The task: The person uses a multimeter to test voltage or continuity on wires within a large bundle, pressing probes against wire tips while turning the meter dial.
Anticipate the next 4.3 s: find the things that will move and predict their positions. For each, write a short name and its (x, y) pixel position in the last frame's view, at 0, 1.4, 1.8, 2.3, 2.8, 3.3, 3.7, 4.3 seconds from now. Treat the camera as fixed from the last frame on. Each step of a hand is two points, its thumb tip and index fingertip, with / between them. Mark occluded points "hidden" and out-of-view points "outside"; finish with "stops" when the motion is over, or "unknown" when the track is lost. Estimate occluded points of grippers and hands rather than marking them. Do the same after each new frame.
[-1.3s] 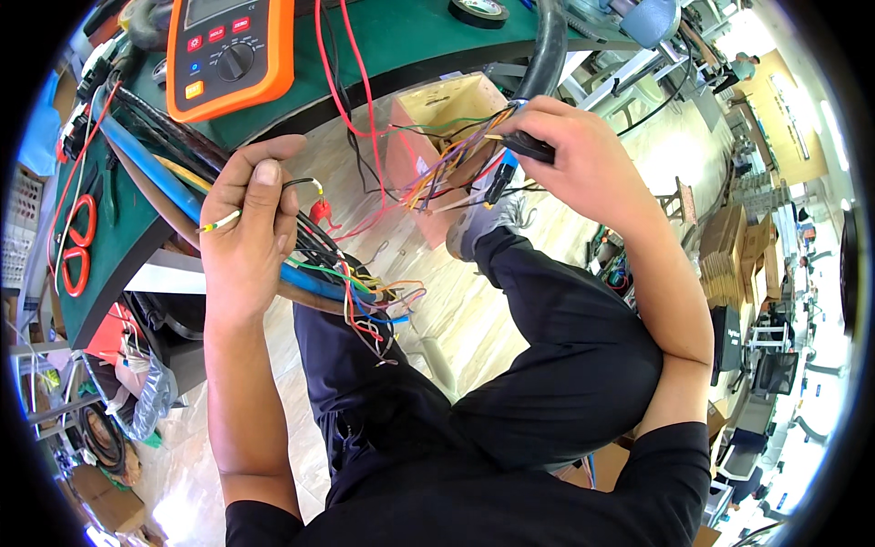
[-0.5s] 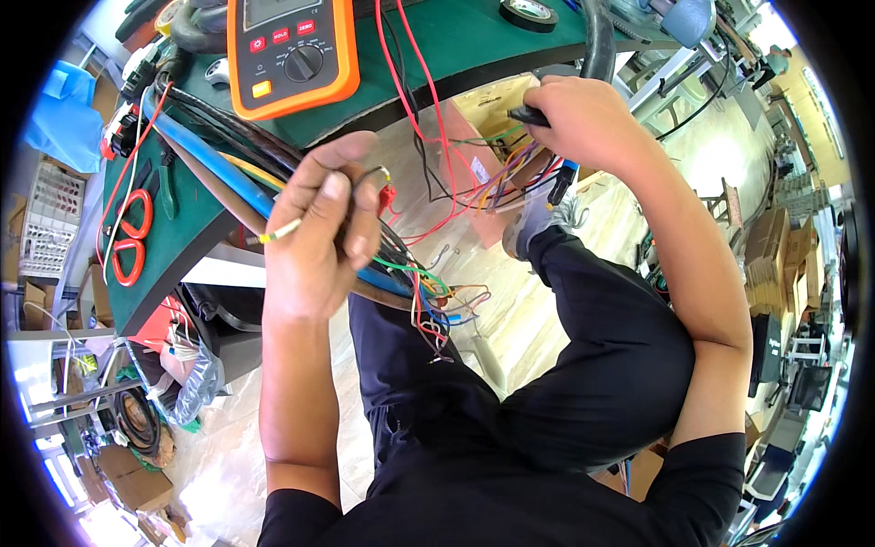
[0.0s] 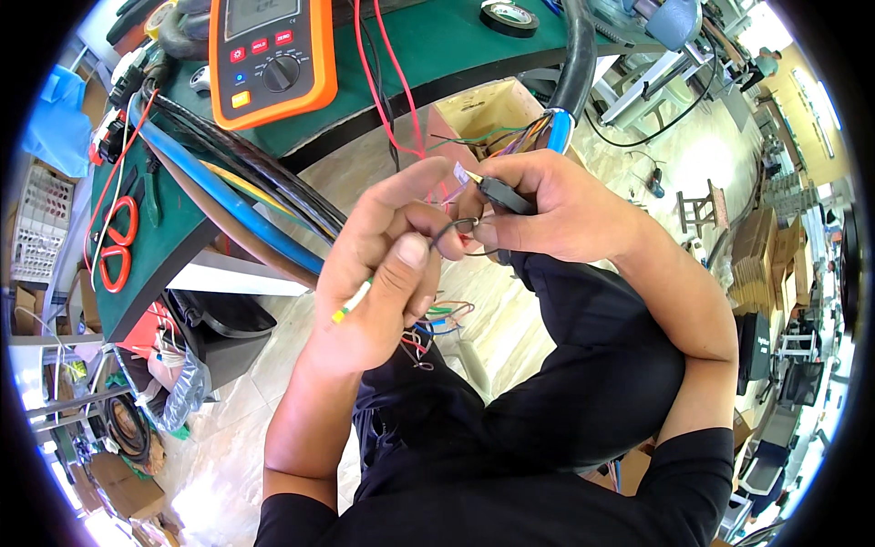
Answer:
black test probe: (506, 196) (524, 190) (526, 124) (478, 144) (473, 150) (488, 145) (532, 144) (521, 141)
red alligator clip lead: (463, 238) (484, 254) (456, 285) (434, 289) (421, 275) (429, 263) (474, 227) (484, 219)
black wire with white and yellow label: (459, 223) (462, 227) (454, 265) (437, 257) (420, 250) (414, 237) (474, 188) (477, 168)
green wire with white and yellow label: (353, 301) (373, 300) (388, 304) (382, 304) (331, 283) (313, 273) (397, 201) (401, 174)
thick black cable end with multicolored wires: (522, 138) (522, 138) (494, 170) (499, 182) (494, 190) (483, 189) (512, 190) (526, 197)
left hand: (412, 237)/(427, 170) (434, 242)/(422, 239) (442, 257)/(444, 253) (424, 264)/(439, 263) (387, 243)/(411, 240) (370, 225)/(397, 219) (460, 167)/(459, 149) (452, 131)/(466, 146)
right hand: (479, 230)/(461, 215) (485, 231)/(485, 228) (518, 136)/(519, 122) (509, 147)/(503, 136) (501, 157)/(491, 135) (496, 163)/(497, 141) (515, 159)/(517, 158) (505, 169)/(515, 143)

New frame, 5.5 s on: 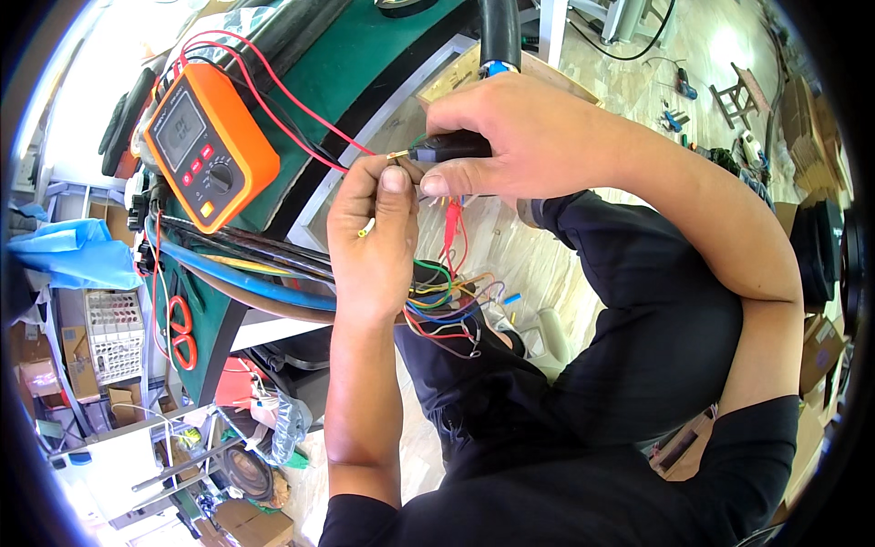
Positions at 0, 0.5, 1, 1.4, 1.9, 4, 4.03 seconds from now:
black test probe: (455, 146) (450, 147) (468, 146) (469, 151) (464, 159) (479, 106) (483, 92)
red alligator clip lead: (453, 219) (449, 219) (364, 244) (354, 233) (368, 254) (403, 270) (400, 274)
black wire with white and yellow label: hidden hidden (322, 221) (322, 213) (341, 239) (382, 251) (380, 252)
green wire with white and yellow label: (368, 227) (373, 232) (291, 276) (289, 239) (311, 275) (323, 278) (323, 277)
thick black cable end with multicolored wires: (472, 200) (453, 193) (434, 183) (434, 188) (436, 192) (448, 158) (455, 152)
left hand: (393, 164)/(414, 170) (396, 170)/(415, 169) (282, 234)/(228, 215) (280, 217)/(224, 204) (301, 237)/(260, 203) (336, 228)/(351, 203) (340, 228)/(357, 204)
right hand: (430, 188)/(457, 150) (436, 168)/(432, 154) (450, 170)/(446, 156) (447, 182)/(444, 164) (443, 187)/(439, 168) (469, 120)/(477, 100) (478, 112)/(486, 87)

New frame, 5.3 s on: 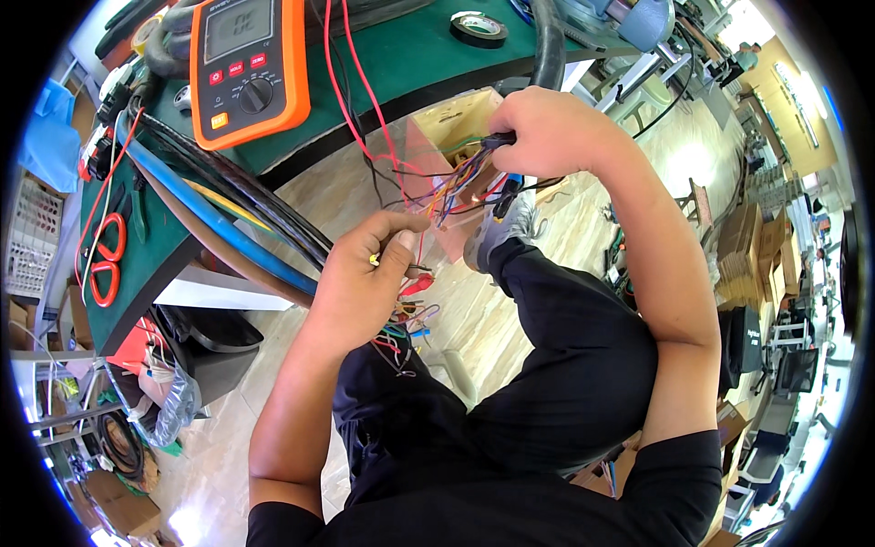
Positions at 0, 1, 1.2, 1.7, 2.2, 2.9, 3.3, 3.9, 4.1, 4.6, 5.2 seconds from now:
black test probe: (500, 139) (511, 146) (502, 164) (498, 170) (506, 161) (491, 165) hidden hidden hidden hidden (489, 174)
red alligator clip lead: (418, 284) (464, 224) (458, 224) (464, 232) (452, 234) (350, 236) (348, 240) (343, 237) (344, 238) (356, 253) (359, 252)
black wire with white and yellow label: (420, 268) hidden hidden hidden (437, 200) (319, 204) (317, 207) (315, 206) (316, 207) (333, 232) (333, 232)
green wire with white and yellow label: (375, 258) (411, 204) (416, 210) (422, 219) (387, 223) (274, 187) (275, 192) (275, 192) (272, 197) (291, 225) (291, 229)
thick black cable end with multicolored wires: (469, 174) (488, 187) (479, 193) (483, 206) (474, 192) (456, 192) (451, 197) stops
left hand: (412, 236)/(422, 225) (452, 169)/(457, 183) (455, 170)/(454, 181) (457, 187)/(455, 191) (411, 174)/(419, 161) (278, 170)/(223, 128) (276, 175)/(221, 129) (278, 173)/(221, 125) (274, 176)/(225, 126) (302, 188)/(311, 162) (306, 189)/(316, 169)
right hand: (508, 156)/(519, 147) (480, 172)/(499, 159) (470, 205)/(512, 174) (469, 217)/(510, 180) (485, 160)/(489, 174) (476, 167)/(475, 182) (466, 172)/(474, 189) (465, 173)/(469, 188) (467, 171)/(472, 189) (467, 172)/(473, 188) (469, 179)/(476, 190)

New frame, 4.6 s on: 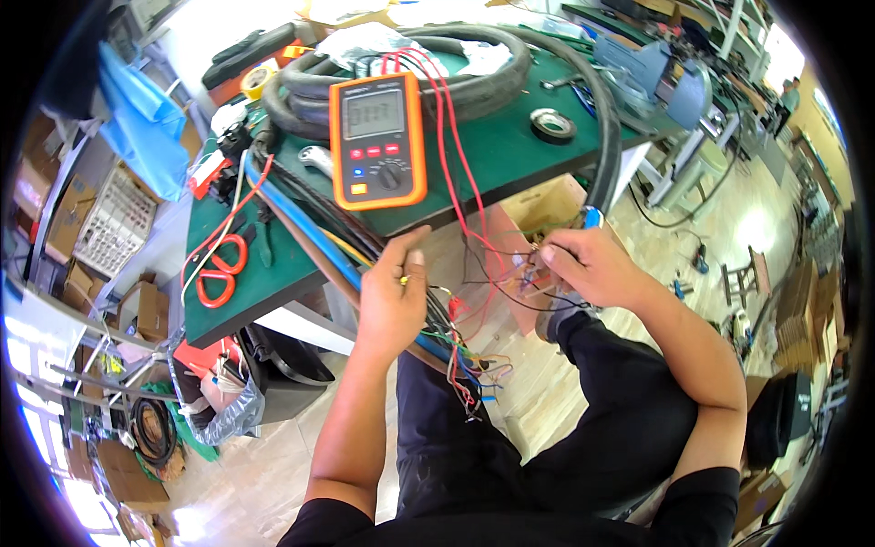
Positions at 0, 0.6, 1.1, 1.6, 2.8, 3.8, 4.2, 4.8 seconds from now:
red alligator clip lead: (454, 308) (456, 307) (458, 308) (461, 307) (458, 308) (476, 313) (484, 312) (496, 311)
black wire with white and yellow label: (437, 289) (437, 289) (439, 288) (432, 288) (442, 289) (475, 299) hidden hidden
green wire with white and yellow label: (405, 279) (404, 282) (403, 280) (382, 280) (410, 279) (446, 283) (504, 281) (505, 284)
thick black cable end with multicolored wires: (533, 271) (533, 272) (533, 273) (552, 285) (533, 276) (536, 274) (545, 260) (539, 260)
left hand: (418, 252)/(424, 232) (421, 253)/(428, 239) (422, 254)/(431, 239) (406, 252)/(415, 238) (429, 257)/(431, 242) (476, 262)/(481, 250) (532, 270)/(526, 264) (531, 273)/(524, 266)

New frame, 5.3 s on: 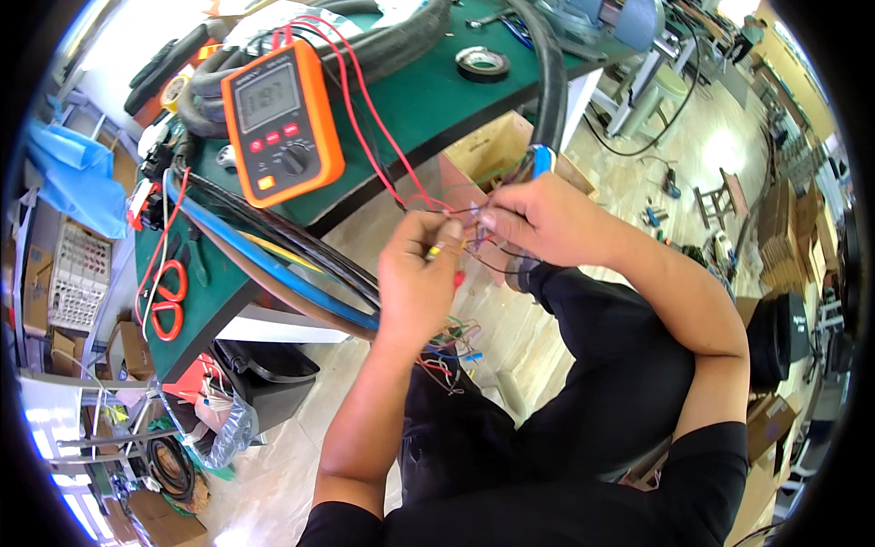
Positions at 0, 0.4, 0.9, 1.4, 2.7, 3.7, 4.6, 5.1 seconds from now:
black test probe: hidden (489, 226) (460, 268) (432, 282) (492, 258) (517, 245) (501, 276) (503, 278)
red alligator clip lead: (458, 279) (460, 284) (430, 280) (411, 283) (458, 252) (492, 234) (472, 270) (474, 272)
black wire with white and yellow label: hidden hidden (408, 259) (377, 258) (408, 240) (401, 241) stops
green wire with white and yellow label: (433, 252) (409, 253) (327, 264) (286, 282) (437, 290) (446, 276) (422, 272) (427, 275)
thick black cable end with multicolored wires: (483, 228) (486, 240) (493, 207) stops
left hand: (459, 224)/(456, 226) (447, 221)/(451, 226) (340, 217)/(378, 223) (282, 238)/(325, 231) (439, 286)/(419, 286) (425, 290)/(430, 305) (400, 288)/(410, 299) (405, 289)/(414, 300)
right hand: (491, 224)/(497, 220) (478, 243)/(480, 224) (437, 292)/(438, 245) (405, 313)/(417, 287) (465, 283)/(461, 255) (484, 272)/(477, 256) (481, 303)/(476, 279) (482, 308)/(480, 279)

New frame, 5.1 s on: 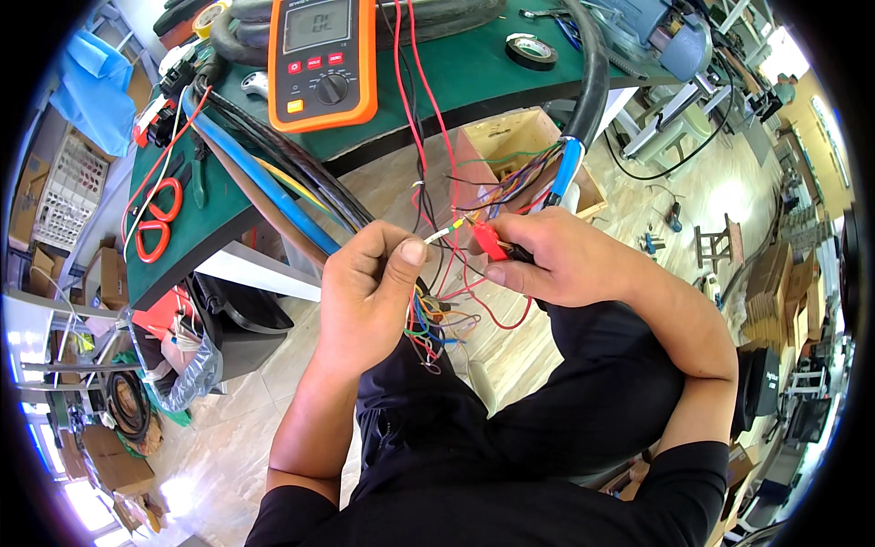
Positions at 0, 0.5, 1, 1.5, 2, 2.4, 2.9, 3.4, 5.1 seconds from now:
black test probe: (517, 253) (518, 264) (517, 206) (515, 157) (534, 170) (529, 175) (521, 182) (544, 160) (520, 173)
red alligator clip lead: (488, 241) (487, 263) (461, 283) (458, 259) (494, 215) (489, 221) (493, 230) (488, 223) (396, 232)
green wire with white and yellow label: (443, 232) (441, 253) (438, 269) (448, 261) (458, 252) (466, 245) (456, 260) (451, 249) (368, 213)
thick black cable end with multicolored wires: (524, 175) (524, 175) (495, 203) (498, 195) (531, 190) (554, 180) (542, 218) (537, 186) (493, 202)
left hand: (418, 242)/(423, 257) (442, 272)/(445, 266) (450, 279)/(439, 258) (448, 211)/(449, 193) (498, 138)/(496, 137) (492, 149)/(492, 149) (501, 163)/(500, 164) (479, 147)/(476, 147) (352, 171)/(291, 112)
right hand: (491, 279)/(492, 250) (496, 288)/(504, 261) (493, 171)/(493, 166) (504, 156)/(512, 153) (521, 182)/(519, 163) (548, 110)/(538, 150) (481, 190)/(523, 192) (523, 165)/(540, 172) (500, 184)/(513, 182)

